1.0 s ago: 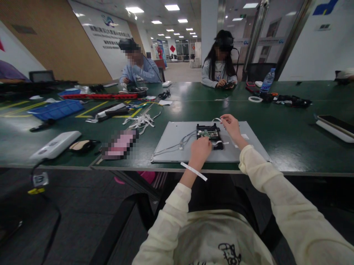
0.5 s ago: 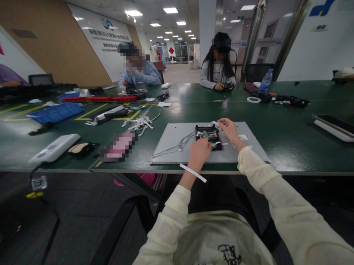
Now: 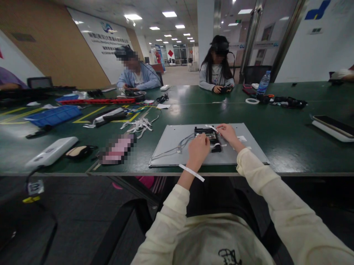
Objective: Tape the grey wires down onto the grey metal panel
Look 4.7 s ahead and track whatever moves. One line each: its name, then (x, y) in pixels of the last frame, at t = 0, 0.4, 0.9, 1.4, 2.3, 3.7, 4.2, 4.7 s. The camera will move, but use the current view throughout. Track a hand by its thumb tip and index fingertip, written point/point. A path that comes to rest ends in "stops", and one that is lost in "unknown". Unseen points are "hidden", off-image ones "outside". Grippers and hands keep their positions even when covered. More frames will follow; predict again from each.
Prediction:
white tape strip: (191, 172) (194, 145) stops
left hand: (207, 139)/(206, 140) (206, 127)/(210, 124) (206, 132)/(210, 130) stops

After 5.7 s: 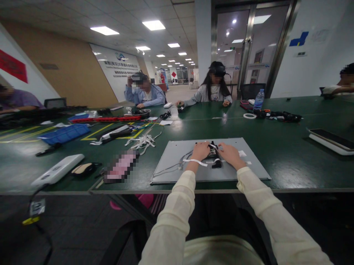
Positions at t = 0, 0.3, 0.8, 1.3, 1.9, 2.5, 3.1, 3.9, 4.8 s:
left hand: (208, 147)/(209, 145) (208, 147)/(209, 145) (207, 147)/(209, 145) (207, 147)/(209, 145) (207, 147)/(209, 144) (207, 147)/(209, 144) (206, 147)/(209, 144) (203, 140)/(203, 131) (202, 139)/(204, 135)
right hand: (219, 150)/(219, 146) (219, 150)/(219, 146) (220, 150)/(219, 146) (220, 150)/(219, 146) (218, 150)/(219, 146) (218, 150)/(218, 146) (217, 150)/(218, 147) (211, 145)/(209, 141) (205, 164)/(202, 163)

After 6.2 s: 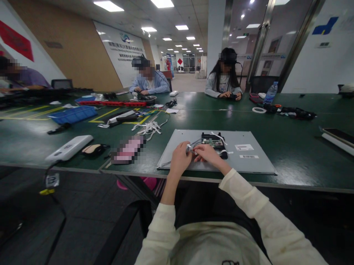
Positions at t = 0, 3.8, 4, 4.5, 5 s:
grey metal panel with circuit board and wires: (215, 151) (215, 151) (215, 151) (219, 151) (255, 141)
right hand: (196, 152)/(192, 152) (227, 163)/(220, 146) (221, 170)/(214, 151) (221, 170)/(216, 151) (235, 142)/(241, 136)

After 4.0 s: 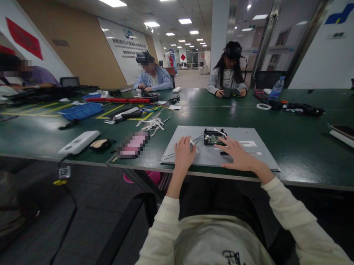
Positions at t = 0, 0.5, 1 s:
grey metal panel with circuit board and wires: (218, 147) (220, 147) (257, 137)
right hand: (222, 166)/(216, 146) (223, 165)/(218, 147) (237, 138)/(244, 132)

